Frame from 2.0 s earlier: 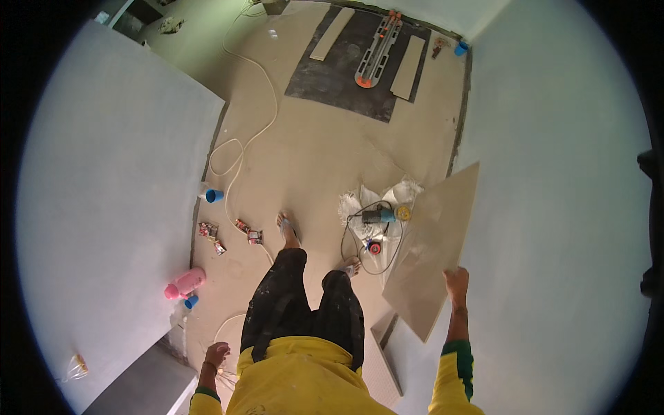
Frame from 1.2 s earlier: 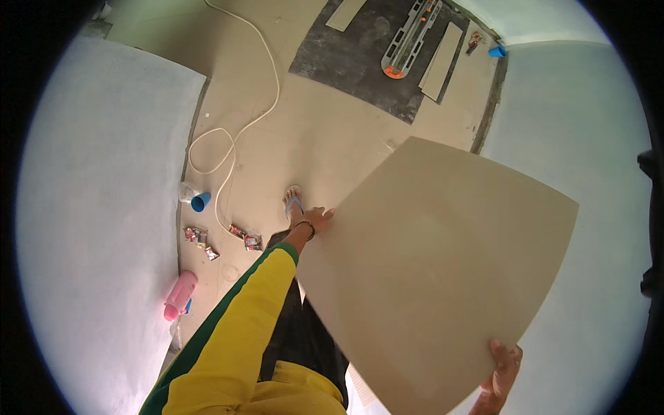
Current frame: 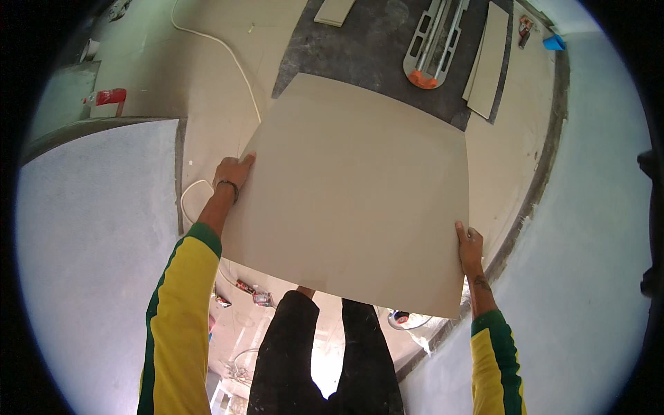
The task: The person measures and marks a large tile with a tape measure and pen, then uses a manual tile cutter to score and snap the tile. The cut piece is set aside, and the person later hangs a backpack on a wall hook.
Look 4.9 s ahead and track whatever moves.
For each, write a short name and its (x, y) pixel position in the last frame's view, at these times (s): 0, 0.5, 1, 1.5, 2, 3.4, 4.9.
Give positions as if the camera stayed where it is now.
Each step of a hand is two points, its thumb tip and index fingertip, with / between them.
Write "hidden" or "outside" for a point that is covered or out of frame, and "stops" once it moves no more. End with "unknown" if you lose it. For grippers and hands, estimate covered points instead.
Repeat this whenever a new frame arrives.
large beige square tile: (358, 187) (354, 184) (366, 176) (344, 182) (363, 174) (357, 163) (357, 163)
left hand: (255, 154)/(238, 164) (195, 235)/(234, 228) (288, 248)/(300, 244) (296, 241)/(307, 234) (294, 225)/(298, 227) (263, 309)/(265, 311) (335, 252)/(333, 246)
right hand: (458, 222)/(457, 233) (460, 223)/(455, 225) (462, 222)/(462, 224) (350, 353)/(355, 340) (306, 350)/(309, 343) (329, 356)/(331, 349) (388, 313)/(397, 311)

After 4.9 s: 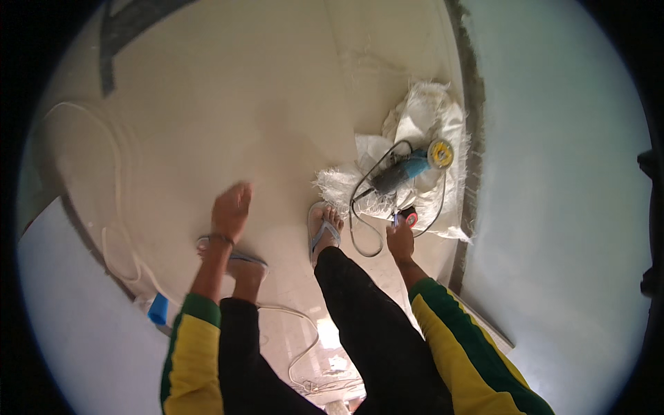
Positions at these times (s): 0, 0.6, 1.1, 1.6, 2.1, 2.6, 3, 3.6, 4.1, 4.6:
red and black tape measure: (409, 217) (413, 221) (411, 208) (291, 120) (332, 28) outside outside outside stops
blue pen with white cap: (395, 220) hidden hidden (284, 118) (319, 18) outside outside outside (362, 21) (285, 113)
left hand: (251, 190)/(248, 188) (324, 142)/(329, 139) (365, 156)/(373, 148) (247, 129)/(234, 117) (128, 84)/(131, 83) (111, 62)/(113, 59) (113, 58)/(115, 55) (112, 60)/(113, 55) (112, 56)/(106, 57) (264, 86)/(279, 73)
right hand: (389, 227)/(399, 218) (403, 222)/(421, 217) (390, 213)/(414, 201) (299, 144)/(294, 96) (332, 52)/(337, 16) (289, 14)/outside outside outside (377, 10)/(360, 36) (269, 114)/(307, 123)

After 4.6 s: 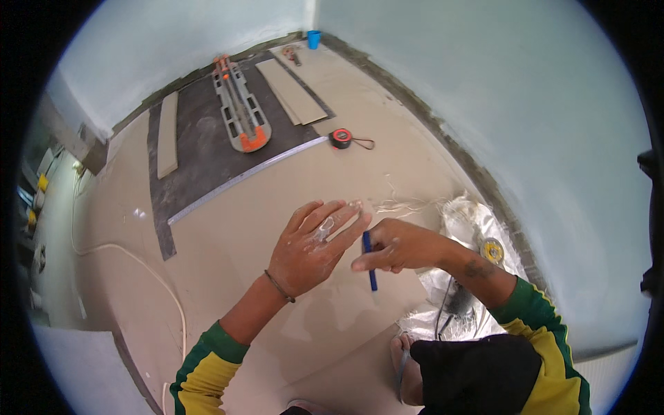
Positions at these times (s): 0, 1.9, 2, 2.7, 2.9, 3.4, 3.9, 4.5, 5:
blue pen with white cap: (370, 257) (385, 286) (384, 286) (388, 294) (395, 295) (381, 298) (366, 304) (423, 253) (461, 213)
left hand: (340, 243)/(350, 228) (387, 285)/(387, 287) (388, 286)/(387, 287) (387, 295)/(387, 298) (391, 299)/(389, 300) (380, 304)/(377, 301) (361, 310)/(362, 301) (351, 277)/(349, 240) (214, 255)/(201, 240)
right hand: (353, 265)/(385, 267) (396, 311)/(394, 302) (397, 311)/(394, 302) (402, 310)/(398, 303) (407, 308)/(405, 304) (396, 305)/(396, 302) (385, 314)/(383, 309) (579, 339)/(573, 341) (449, 209)/(443, 206)

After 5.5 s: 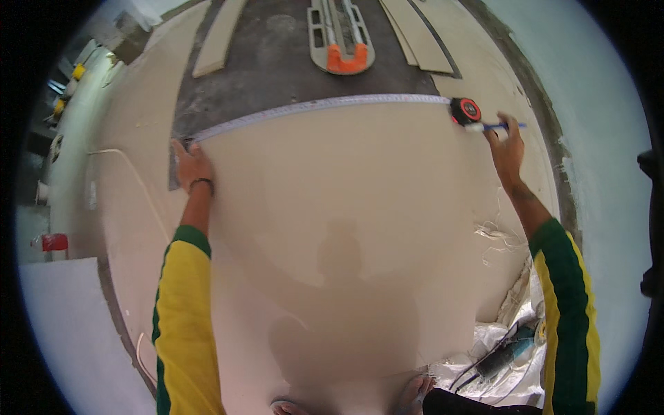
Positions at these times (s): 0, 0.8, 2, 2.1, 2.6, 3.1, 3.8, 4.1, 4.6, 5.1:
blue pen with white cap: (495, 127) (479, 111) (442, 103) stops
left hand: (200, 145)/(179, 140) (210, 138)/(182, 134) stops
right hand: (484, 127)/(499, 117) (468, 110)/(479, 103) (416, 103)/(416, 104) (415, 103)/(416, 105) (412, 102)/(414, 104) (412, 102)/(413, 104) (413, 103)/(415, 105) (413, 102)/(415, 105) (415, 103)/(416, 105) (419, 102)/(419, 105)

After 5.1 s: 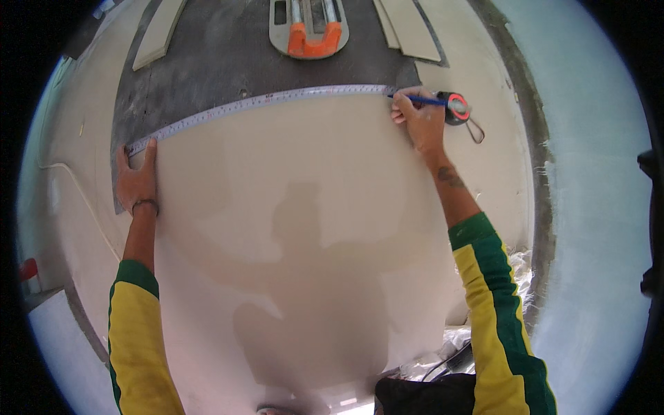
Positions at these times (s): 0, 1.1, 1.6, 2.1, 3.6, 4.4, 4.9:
red and black tape measure: (454, 108) (504, 201) (448, 355) (462, 363) (456, 352) (461, 352) (458, 325)
blue pen with white cap: (426, 101) (513, 203) (462, 345) (476, 355) (465, 358) (457, 342) (449, 348)
left hand: (157, 142)/(121, 147) (132, 157)/(133, 147) (177, 369)/(178, 365) (211, 379)/(208, 374) (210, 377)/(204, 372) (216, 381)/(211, 377) (213, 378)/(204, 373)
right hand: (398, 94)/(397, 96) (494, 217)/(498, 180) (443, 357)/(451, 331) (459, 359)/(466, 334) (450, 348)/(449, 335) (432, 341)/(429, 337) (424, 352)/(426, 347)

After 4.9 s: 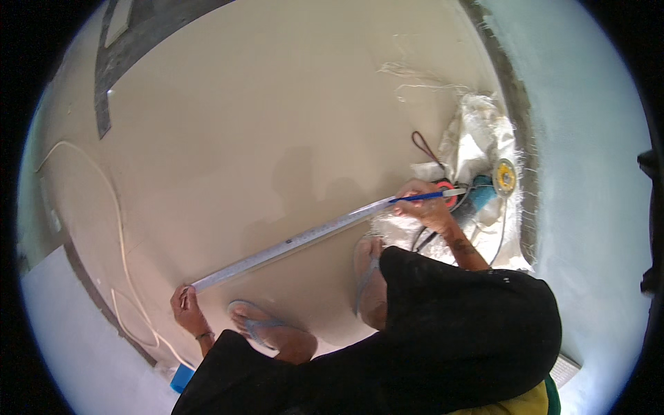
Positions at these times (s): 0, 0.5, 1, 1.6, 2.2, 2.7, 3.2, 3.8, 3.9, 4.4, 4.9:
red and black tape measure: (444, 193) (441, 196) (440, 195) (441, 195) (442, 196) (442, 196) (442, 197) (438, 198) (438, 196) (440, 205) (426, 198)
blue pen with white cap: (427, 196) (414, 206) (413, 205) (413, 205) (414, 205) (413, 205) (413, 206) (451, 205) (454, 203) (447, 207) (431, 205)
right hand: (397, 204)/(400, 200) (387, 218)/(390, 209) (384, 217)/(389, 209) (385, 216)/(389, 208) (386, 218)/(389, 209) (386, 217)/(389, 211) (387, 220)/(388, 214) (433, 199)/(436, 183) (434, 207)/(444, 179) (436, 209)/(441, 187) (414, 214)/(428, 180)

